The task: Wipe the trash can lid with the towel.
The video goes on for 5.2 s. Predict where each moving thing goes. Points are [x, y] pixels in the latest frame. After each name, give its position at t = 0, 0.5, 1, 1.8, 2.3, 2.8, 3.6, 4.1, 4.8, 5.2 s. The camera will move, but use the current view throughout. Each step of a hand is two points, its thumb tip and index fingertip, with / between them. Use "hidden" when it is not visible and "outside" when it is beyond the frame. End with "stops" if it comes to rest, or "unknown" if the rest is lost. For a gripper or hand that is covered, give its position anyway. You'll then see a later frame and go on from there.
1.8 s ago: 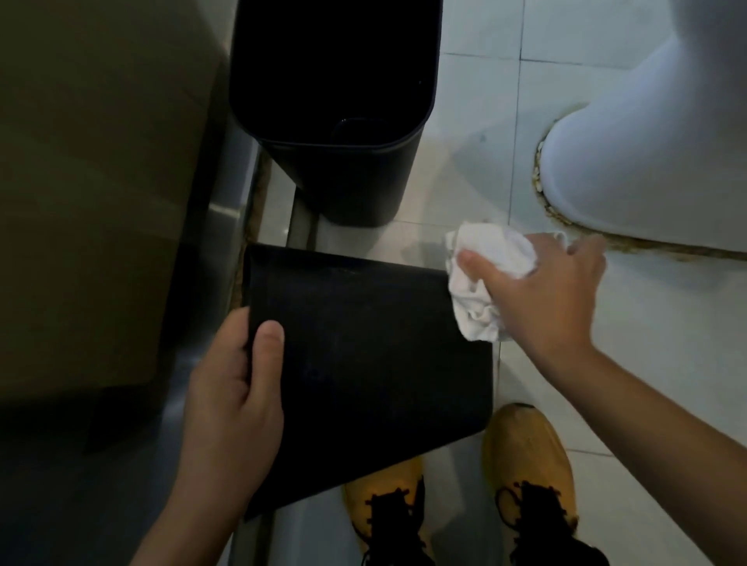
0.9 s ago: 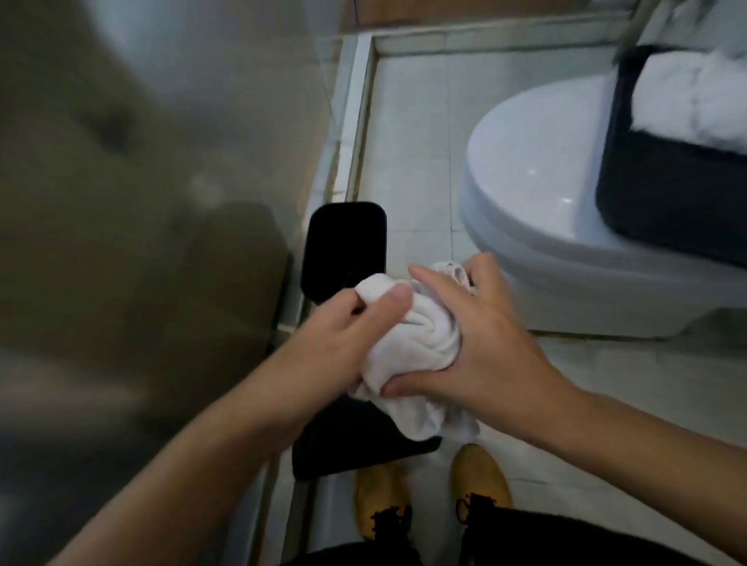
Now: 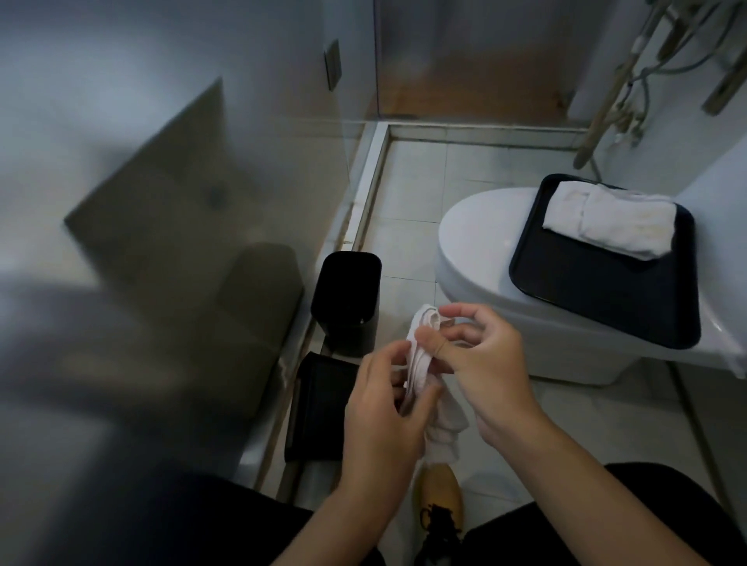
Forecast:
white towel: [426, 371] [438, 407] [427, 383] [462, 350] [385, 277] [397, 249] [458, 291] [460, 280] [488, 250] [499, 262]
left hand: [443, 383]/[419, 342] [416, 347]/[418, 345] [373, 317]/[389, 327] [446, 289]/[426, 288] [314, 93]/[299, 119] outside [347, 188]/[332, 173] [380, 375]/[374, 363] [307, 287]/[328, 292] [302, 257]/[312, 254]
right hand: [416, 330]/[437, 311] [401, 353]/[409, 310] [479, 296]/[468, 276] [445, 240]/[448, 222] [549, 251]/[535, 275] [546, 256]/[518, 265] [500, 139]/[457, 189] [546, 76]/[515, 106] [658, 11]/[599, 83] [646, 32]/[602, 118]

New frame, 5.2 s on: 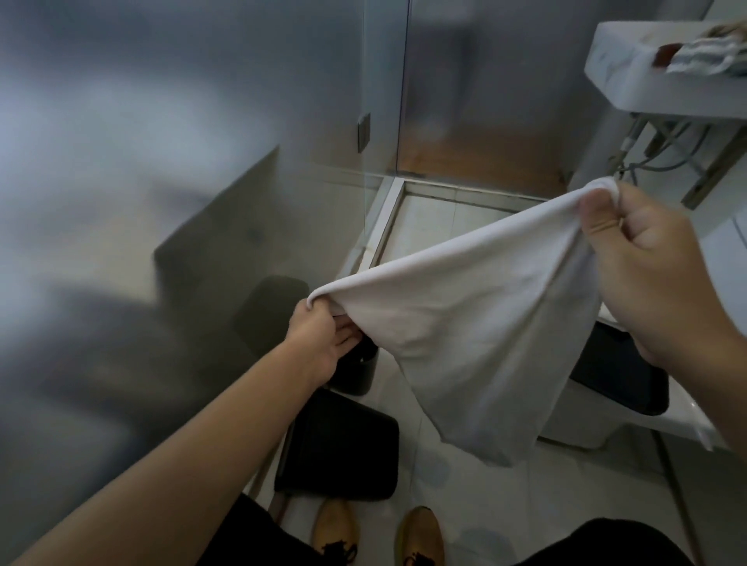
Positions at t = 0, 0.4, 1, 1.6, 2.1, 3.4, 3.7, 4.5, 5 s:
white towel: [490, 321] [460, 304] [460, 325] [450, 306] [424, 335] [426, 390] [436, 381] [476, 332] [423, 380]
left hand: [329, 297]/[337, 295] [336, 293]/[346, 291] [339, 295]/[350, 305] [318, 221]/[331, 201] [340, 240]/[337, 240] [439, 279]/[440, 303] [427, 263]/[442, 304] [429, 309]/[436, 323] [415, 281]/[424, 283]
right hand: [590, 185]/[567, 229] [579, 185]/[547, 211] [575, 187]/[538, 207] [594, 199]/[582, 235] [574, 256]/[552, 257] [439, 270]/[431, 286] [417, 326]/[428, 309] [571, 233]/[538, 217] [477, 311]/[430, 341]

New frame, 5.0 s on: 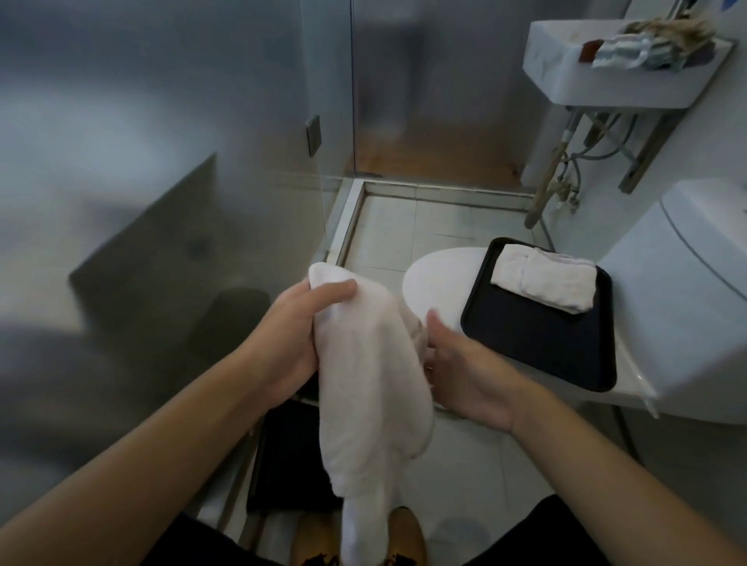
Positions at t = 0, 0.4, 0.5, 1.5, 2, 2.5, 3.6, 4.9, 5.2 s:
black tapered trash can: [296, 461] [296, 461] [296, 461] [296, 461] [308, 432] [310, 422] [316, 427] [317, 430] [313, 432]
white towel: [371, 385] [371, 356] [370, 366] [380, 416] [333, 422] [293, 448] [348, 426] [365, 450] [335, 439]
left hand: [353, 284]/[366, 285] [336, 324]/[318, 326] [342, 319]/[301, 303] [336, 379]/[337, 387] [279, 426]/[288, 442] [285, 436]/[290, 440] [286, 427]/[294, 423] stops
right hand: [418, 310]/[380, 344] [414, 321]/[407, 300] [394, 354]/[395, 320] [387, 406]/[374, 407] [332, 436]/[336, 414] [291, 461]/[288, 432] [339, 403]/[343, 406] [366, 456]/[365, 435] [334, 443]/[337, 423]

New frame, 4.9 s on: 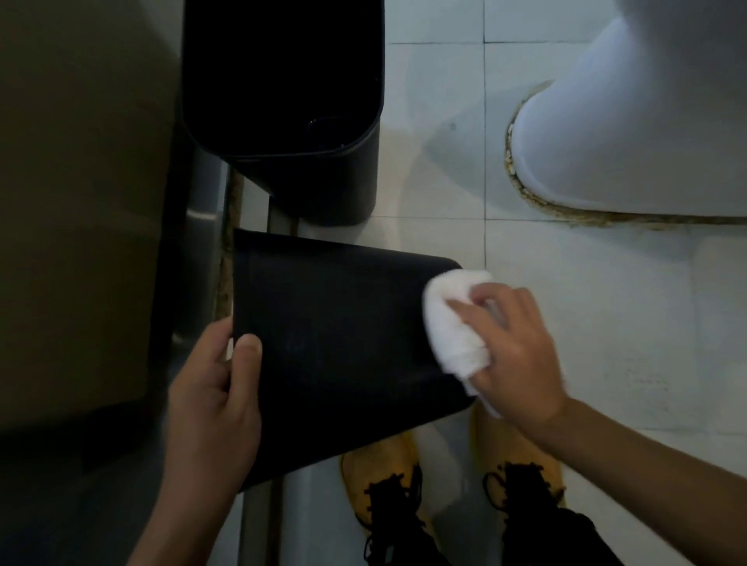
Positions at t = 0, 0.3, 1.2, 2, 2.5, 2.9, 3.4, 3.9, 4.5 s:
black tapered trash can: [350, 348] [335, 351] [348, 344] [350, 353] [342, 375] [352, 346] [368, 300] [366, 325] [361, 331]
white towel: [458, 327] [398, 335] [405, 434] [407, 457] [372, 296] [371, 328] [369, 379] [440, 300] [396, 280]
left hand: [253, 330]/[278, 324] [257, 333]/[277, 326] [253, 331]/[276, 330] [258, 334]/[287, 323] [261, 294]/[297, 312] unknown
right hand: [462, 337]/[454, 295] [398, 344]/[394, 294] [411, 420]/[381, 408] [369, 533]/[369, 522] [363, 298]/[351, 253] unknown

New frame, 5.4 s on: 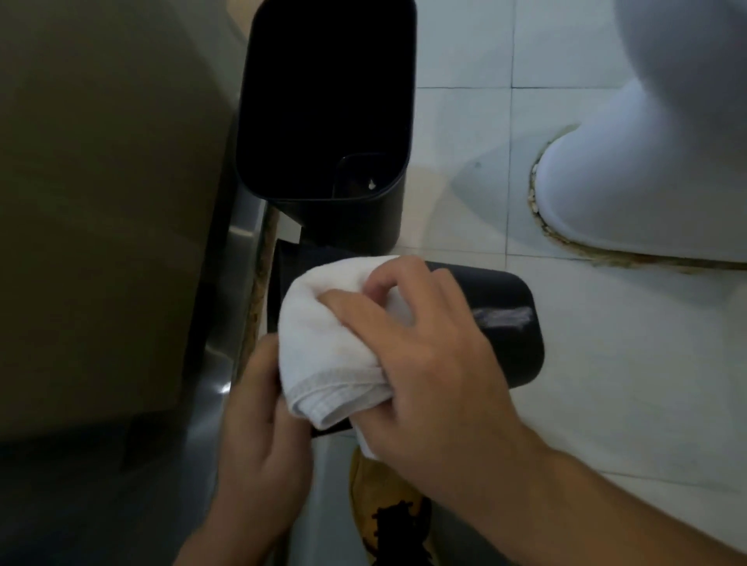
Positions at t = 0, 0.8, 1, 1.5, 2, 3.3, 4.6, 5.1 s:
black tapered trash can: [403, 333] [407, 324] [402, 334] [396, 338] [381, 339] [401, 330] [393, 336] [389, 335]
white towel: [333, 341] [358, 383] [547, 333] [490, 333] [418, 340] [422, 367] [526, 341] [493, 331]
left hand: [298, 356]/[338, 331] [303, 329]/[320, 364] [306, 329]/[329, 361] [304, 340]/[327, 371] [302, 346]/[320, 372] [312, 346]/[348, 331] [296, 339]/[332, 363] [297, 334]/[333, 358]
right hand: [327, 375]/[328, 292] [364, 398]/[351, 328] [544, 325]/[543, 295] [490, 331]/[484, 282] [436, 358]/[418, 295] [415, 361]/[373, 327] [514, 304]/[521, 260] [476, 301]/[484, 248]

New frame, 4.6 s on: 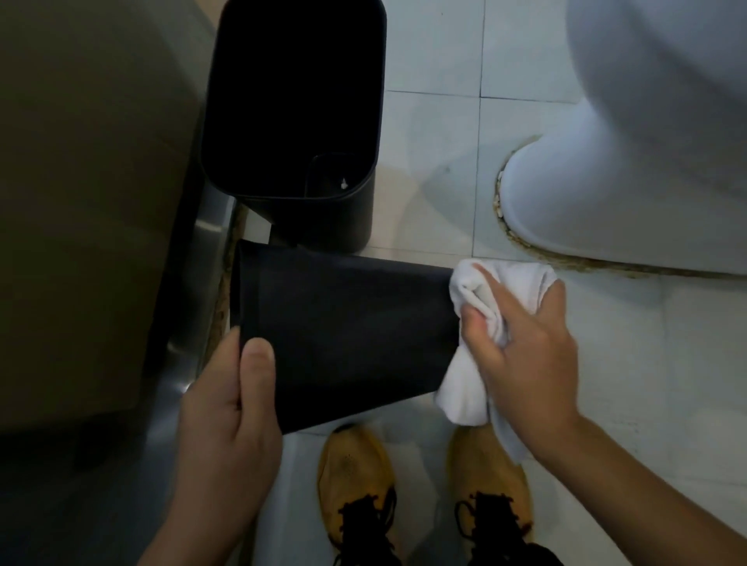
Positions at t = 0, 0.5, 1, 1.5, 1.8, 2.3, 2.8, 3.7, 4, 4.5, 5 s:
black tapered trash can: [356, 333] [352, 332] [354, 312] [356, 322] [360, 323] [342, 330] [341, 337] [347, 343] [365, 329] [339, 332] [325, 335]
white towel: [484, 338] [453, 329] [367, 342] [490, 349] [346, 384] [290, 360] [422, 316] [410, 318] [531, 309] [409, 330] [407, 352]
left hand: [258, 336]/[295, 360] [260, 331]/[297, 355] [263, 292]/[314, 317] [255, 293]/[302, 280] [260, 316]/[249, 259] [221, 344]/[244, 325] [240, 334]/[285, 316] [246, 330]/[289, 327] [248, 314]/[291, 312] [256, 310]/[288, 339] [256, 298]/[305, 284]
right hand: [474, 303]/[482, 262] [438, 300]/[447, 250] [341, 351]/[352, 285] [470, 329]/[484, 286] [332, 411]/[315, 345] [271, 388]/[261, 311] [400, 261]/[410, 220] [392, 259]/[399, 220] [514, 261]/[528, 244] [383, 297]/[392, 254] [376, 332]/[392, 272]

